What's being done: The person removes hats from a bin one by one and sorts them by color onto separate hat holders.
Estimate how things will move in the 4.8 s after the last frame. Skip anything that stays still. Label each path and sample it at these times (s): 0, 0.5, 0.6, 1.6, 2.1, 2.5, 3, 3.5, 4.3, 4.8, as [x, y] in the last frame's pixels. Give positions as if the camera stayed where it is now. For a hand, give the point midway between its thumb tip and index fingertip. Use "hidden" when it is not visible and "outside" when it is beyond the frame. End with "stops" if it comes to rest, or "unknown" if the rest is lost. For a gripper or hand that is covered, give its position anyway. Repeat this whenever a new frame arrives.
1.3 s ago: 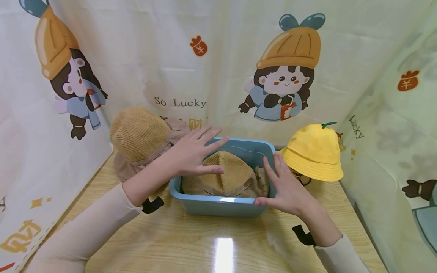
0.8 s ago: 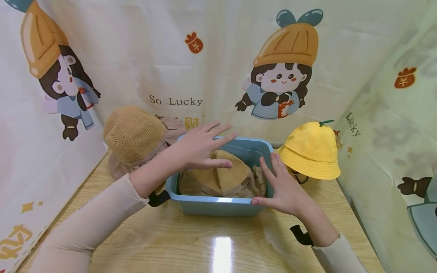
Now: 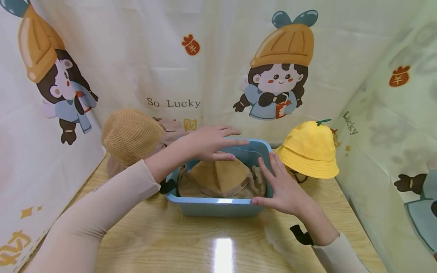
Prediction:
tan woven sun hat with brown fabric brim: [218, 177] [218, 177] [218, 177] [226, 184] [226, 181] [226, 180] [227, 174] [225, 172] [225, 170] [222, 164]
left hand: [242, 151] [249, 159] [249, 161] [242, 183] [228, 172] [231, 173] [231, 166] [235, 162] [234, 155] [232, 144]

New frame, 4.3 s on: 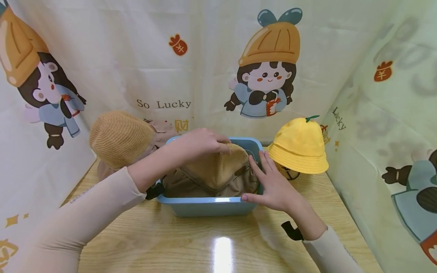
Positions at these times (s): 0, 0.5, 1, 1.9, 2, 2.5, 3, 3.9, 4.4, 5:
tan woven sun hat with brown fabric brim: [214, 168] [211, 162] [209, 162] [203, 149] [201, 147] [185, 133] [164, 125] [163, 149] [163, 153] [159, 152]
left hand: [224, 153] [221, 142] [222, 140] [212, 119] [208, 116] [180, 97] [145, 88] [143, 107] [145, 110] [141, 107]

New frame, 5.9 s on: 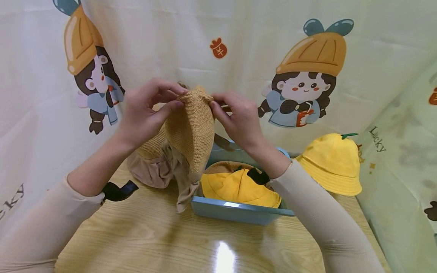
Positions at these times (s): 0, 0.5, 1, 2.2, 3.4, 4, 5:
tan woven sun hat with brown fabric brim: [191, 140] [176, 115] [157, 109] [149, 114] [152, 125] [150, 132] [153, 134]
left hand: [181, 96] [164, 71] [144, 68] [131, 93] [154, 110] [154, 116] [156, 120]
right hand: [210, 100] [196, 77] [175, 74] [164, 97] [147, 97] [154, 111] [162, 128]

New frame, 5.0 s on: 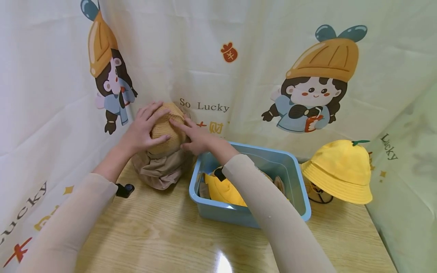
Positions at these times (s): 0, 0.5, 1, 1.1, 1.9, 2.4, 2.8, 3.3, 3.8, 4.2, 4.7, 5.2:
left hand: [166, 122] [164, 118] [165, 117] [163, 115] [167, 126] [168, 122] [166, 122] [169, 122] [177, 127] [200, 158] [216, 183] [221, 193]
right hand: [172, 130] [164, 123] [167, 123] [165, 125] [164, 135] [164, 132] [165, 137] [172, 138] [190, 134] [206, 140] [220, 144] [228, 153]

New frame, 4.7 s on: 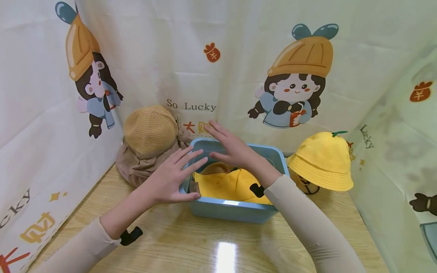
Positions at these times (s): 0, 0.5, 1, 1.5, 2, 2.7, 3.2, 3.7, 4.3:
left hand: [202, 179] [208, 189] stops
right hand: [206, 141] [214, 150] [222, 164] [223, 170] [224, 180] [223, 188] [225, 188] [235, 178] [236, 176]

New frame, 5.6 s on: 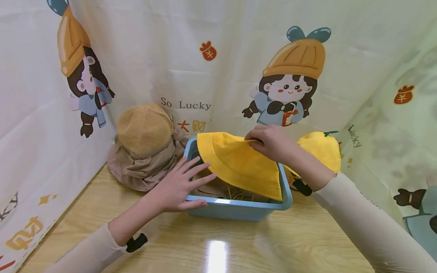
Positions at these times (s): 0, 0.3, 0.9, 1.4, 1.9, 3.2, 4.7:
yellow bucket hat with green sprout: [242, 162] [244, 153] [256, 156] [288, 156] [313, 133] [363, 81] [334, 118]
right hand: [247, 143] [255, 135] [277, 128] [307, 123] [350, 97] [418, 48] [376, 99]

